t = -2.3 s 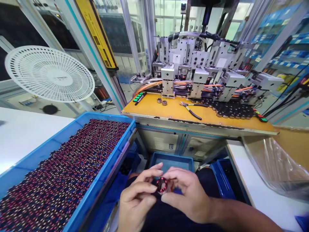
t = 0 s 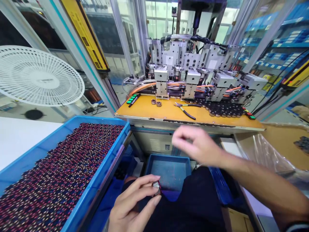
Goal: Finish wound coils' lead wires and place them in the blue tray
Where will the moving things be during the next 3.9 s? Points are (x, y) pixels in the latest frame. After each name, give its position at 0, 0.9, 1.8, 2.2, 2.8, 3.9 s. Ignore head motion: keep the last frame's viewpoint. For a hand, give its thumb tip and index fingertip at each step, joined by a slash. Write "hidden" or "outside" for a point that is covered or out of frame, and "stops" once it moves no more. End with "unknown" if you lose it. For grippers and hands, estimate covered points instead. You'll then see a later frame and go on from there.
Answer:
red wire wound coil: (156, 188) (141, 177) (148, 181) (149, 182) (152, 186) (152, 187)
green and black cutting pliers: (184, 108) (190, 126) (173, 199) (174, 199) (178, 201) (177, 199)
left hand: (156, 195)/(160, 192) (140, 185)/(142, 181) (147, 191)/(150, 185) (146, 192)/(150, 187) (147, 196)/(137, 194) (148, 196)/(141, 191)
right hand: (171, 138)/(174, 146) (197, 136)/(188, 123) outside/(161, 197) (181, 226)/(171, 218) outside/(168, 191) (178, 224)/(169, 214)

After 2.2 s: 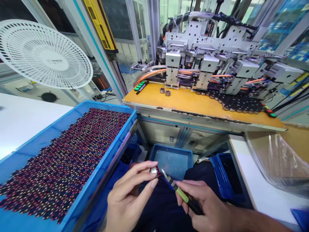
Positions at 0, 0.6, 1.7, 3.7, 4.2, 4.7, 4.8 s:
red wire wound coil: (155, 171) (159, 176) (159, 177) hidden hidden hidden hidden
green and black cutting pliers: (179, 191) (184, 192) (182, 191) hidden (189, 96) stops
left hand: (152, 180)/(157, 177) (153, 184)/(144, 182) (154, 185)/(147, 179) unknown
right hand: (185, 217)/(176, 208) (193, 226)/(174, 182) (184, 216)/(174, 204) unknown

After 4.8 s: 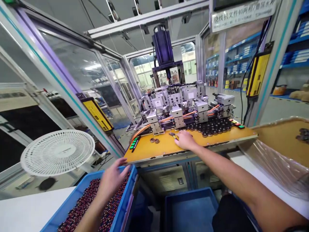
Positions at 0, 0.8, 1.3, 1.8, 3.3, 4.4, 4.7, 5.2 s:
copper wire wound coil: (152, 140) (151, 186) outside outside outside outside outside outside
left hand: (132, 163)/(127, 161) (155, 189)/(144, 175) outside/(145, 217) outside/(153, 227) outside outside outside outside
right hand: (175, 140)/(177, 137) (172, 140)/(173, 137) outside outside outside outside outside outside

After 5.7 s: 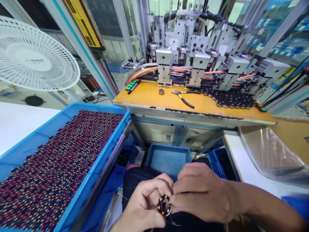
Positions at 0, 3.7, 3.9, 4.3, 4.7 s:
copper wire wound coil: (165, 206) hidden (151, 193) (154, 179) (163, 174)

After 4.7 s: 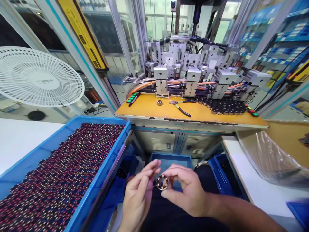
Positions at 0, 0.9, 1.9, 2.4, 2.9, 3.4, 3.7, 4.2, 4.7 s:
green and black cutting pliers: (180, 106) (180, 106) (180, 106) (181, 109) (181, 192) (178, 199) (178, 198) (178, 191) (184, 202)
copper wire wound coil: (163, 182) (167, 184) (161, 188) (146, 180) (151, 176) (153, 180) (154, 181) (155, 182) (156, 184)
left hand: (148, 174)/(153, 171) (167, 190)/(169, 180) (158, 198)/(164, 195) (145, 188)/(148, 184) (150, 184)/(153, 180) (153, 187)/(156, 183) (154, 189)/(158, 184) (154, 189)/(158, 185) (152, 195)/(141, 194)
right hand: (160, 193)/(160, 180) (170, 189)/(170, 192) (175, 128)/(177, 125) (179, 117)/(183, 110) (188, 213)/(175, 184) (185, 221)/(166, 187) (184, 214)/(165, 187) (183, 205)/(167, 184) (196, 229)/(171, 192)

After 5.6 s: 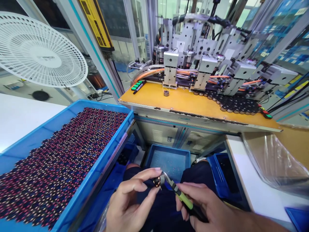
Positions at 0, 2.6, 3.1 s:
green and black cutting pliers: (183, 197) hidden (193, 98)
left hand: (151, 191)/(145, 192) outside (147, 126)/(145, 112)

